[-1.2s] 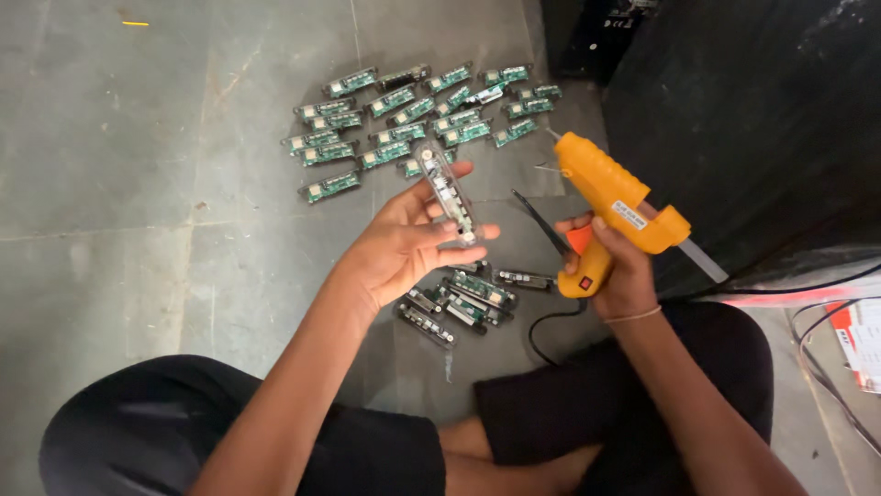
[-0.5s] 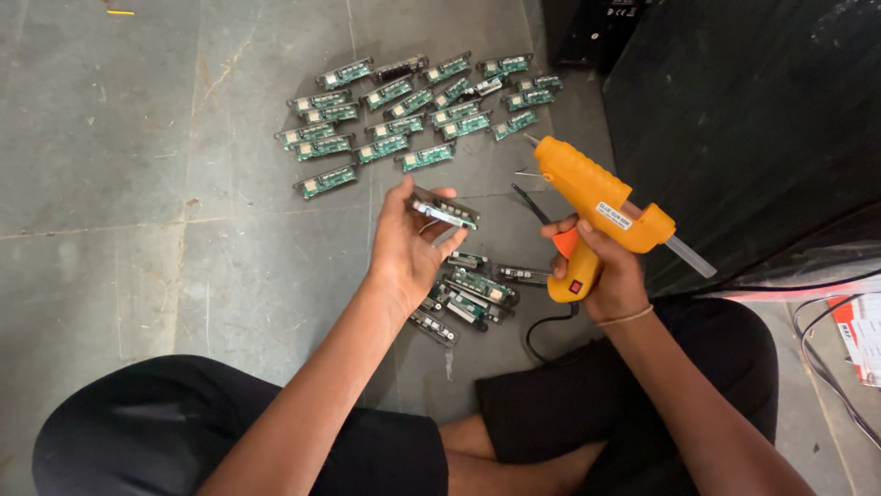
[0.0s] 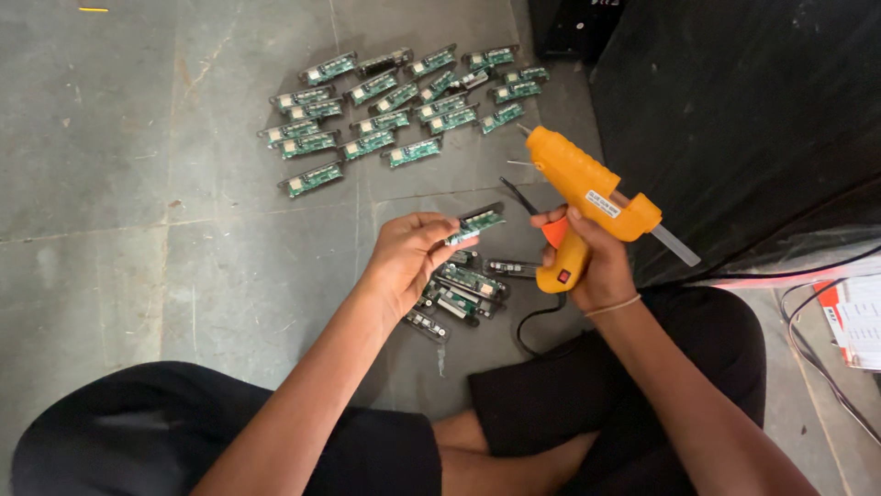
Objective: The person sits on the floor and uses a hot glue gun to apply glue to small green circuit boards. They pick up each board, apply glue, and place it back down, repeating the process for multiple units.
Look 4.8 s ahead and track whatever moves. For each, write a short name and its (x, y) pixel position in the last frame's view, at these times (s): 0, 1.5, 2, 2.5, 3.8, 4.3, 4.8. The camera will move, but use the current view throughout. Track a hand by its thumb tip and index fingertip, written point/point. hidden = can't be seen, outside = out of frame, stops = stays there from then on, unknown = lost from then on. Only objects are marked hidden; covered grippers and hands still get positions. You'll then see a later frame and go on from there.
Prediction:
orange hot glue gun: (585, 193) (526, 238) (523, 239) (529, 237) (544, 229) stops
green circuit board with black faceplate: (471, 225) (433, 185) (435, 187) (438, 186) (456, 176) stops
left hand: (448, 222)/(453, 227) (401, 158)/(418, 190) (399, 151)/(425, 189) (408, 152)/(428, 190) (428, 141)/(444, 186) stops
right hand: (577, 213)/(565, 202) (505, 275)/(499, 257) (504, 274)/(500, 259) (508, 267)/(519, 265) (520, 256)/(530, 251) stops

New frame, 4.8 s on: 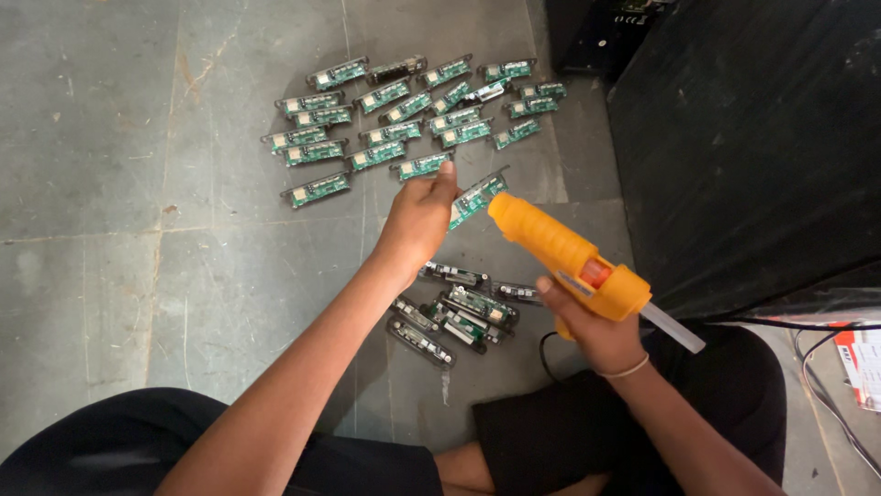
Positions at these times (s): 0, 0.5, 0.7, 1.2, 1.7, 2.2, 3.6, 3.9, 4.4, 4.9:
orange hot glue gun: (570, 259) (567, 261) (575, 254) (571, 256) (576, 253) (575, 253) (597, 248) (609, 247) (614, 247) (615, 252)
right hand: (544, 289)/(555, 280) (540, 289)/(550, 284) (547, 282)/(556, 277) (543, 286)/(554, 279) (548, 281)/(558, 275) (547, 281)/(556, 274) (568, 271)/(573, 255) (587, 268)/(581, 240) (595, 270)/(581, 240) (589, 276)/(581, 249)

